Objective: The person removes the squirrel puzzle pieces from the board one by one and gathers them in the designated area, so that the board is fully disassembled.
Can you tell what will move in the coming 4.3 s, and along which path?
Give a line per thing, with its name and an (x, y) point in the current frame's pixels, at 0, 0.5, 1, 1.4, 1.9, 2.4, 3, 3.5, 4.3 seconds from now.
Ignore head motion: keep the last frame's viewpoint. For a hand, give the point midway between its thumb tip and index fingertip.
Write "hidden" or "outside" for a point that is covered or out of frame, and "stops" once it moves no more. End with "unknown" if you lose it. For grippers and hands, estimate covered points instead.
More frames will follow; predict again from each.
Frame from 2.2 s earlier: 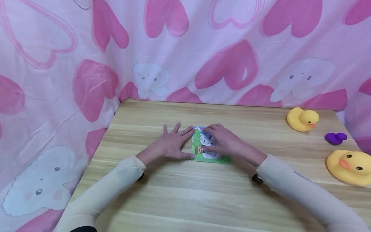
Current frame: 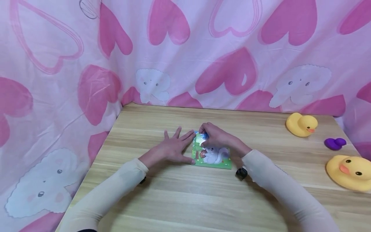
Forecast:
green treetop corner puzzle piece: (201, 138) (201, 137) (212, 134) (233, 135) (238, 139) stops
right hand: (201, 140) (202, 139) (214, 134) (235, 135) (239, 139) (214, 140) (206, 143) (209, 139) (212, 139)

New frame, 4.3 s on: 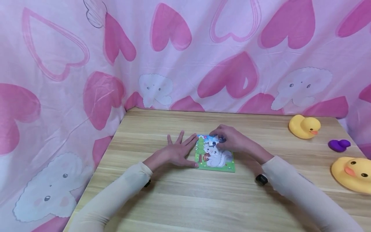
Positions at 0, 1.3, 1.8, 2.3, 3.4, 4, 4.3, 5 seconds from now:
blue sky puzzle piece: (213, 140) (254, 143) stops
flower and trees corner puzzle piece: (226, 143) (226, 143) (226, 143) (226, 143) (230, 144) (266, 140) (270, 144) (270, 144)
right hand: (214, 142) (257, 144) (231, 144) (222, 150) (230, 147) (264, 143) (269, 147) (252, 143)

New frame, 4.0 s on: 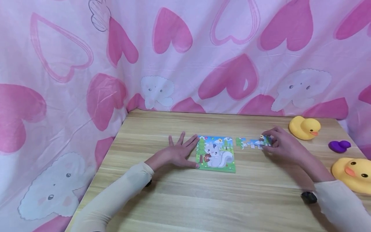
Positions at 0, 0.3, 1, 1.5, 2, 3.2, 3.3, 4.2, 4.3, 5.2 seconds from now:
right hand: (264, 144) (269, 148) (253, 144) (215, 154) (203, 154) (201, 155) (201, 155) (206, 150) (205, 149) (202, 152)

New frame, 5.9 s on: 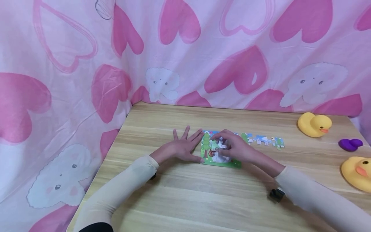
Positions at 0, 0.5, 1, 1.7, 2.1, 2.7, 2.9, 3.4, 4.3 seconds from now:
tree and squirrel cheek puzzle piece: (217, 145) (250, 146) (251, 151) stops
right hand: (216, 146) (247, 148) (249, 154) (248, 152) (248, 153) (242, 149) (230, 150) (218, 150) (218, 147)

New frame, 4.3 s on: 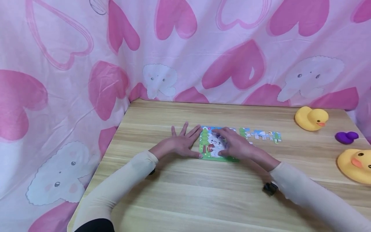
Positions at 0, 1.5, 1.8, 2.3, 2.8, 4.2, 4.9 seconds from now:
white squirrel body puzzle piece: (219, 143) (217, 142) (218, 141) (235, 142) (264, 147) stops
right hand: (216, 143) (216, 141) (218, 138) (237, 141) (265, 145) (228, 147) (225, 147)

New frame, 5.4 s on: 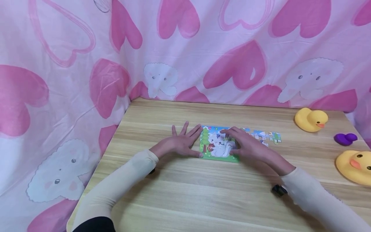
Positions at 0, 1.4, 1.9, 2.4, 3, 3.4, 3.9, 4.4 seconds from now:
white squirrel tail puzzle piece: (231, 144) (279, 149) stops
right hand: (226, 143) (278, 147) (279, 149) (269, 146) (227, 144) (210, 149) (205, 151) (205, 151)

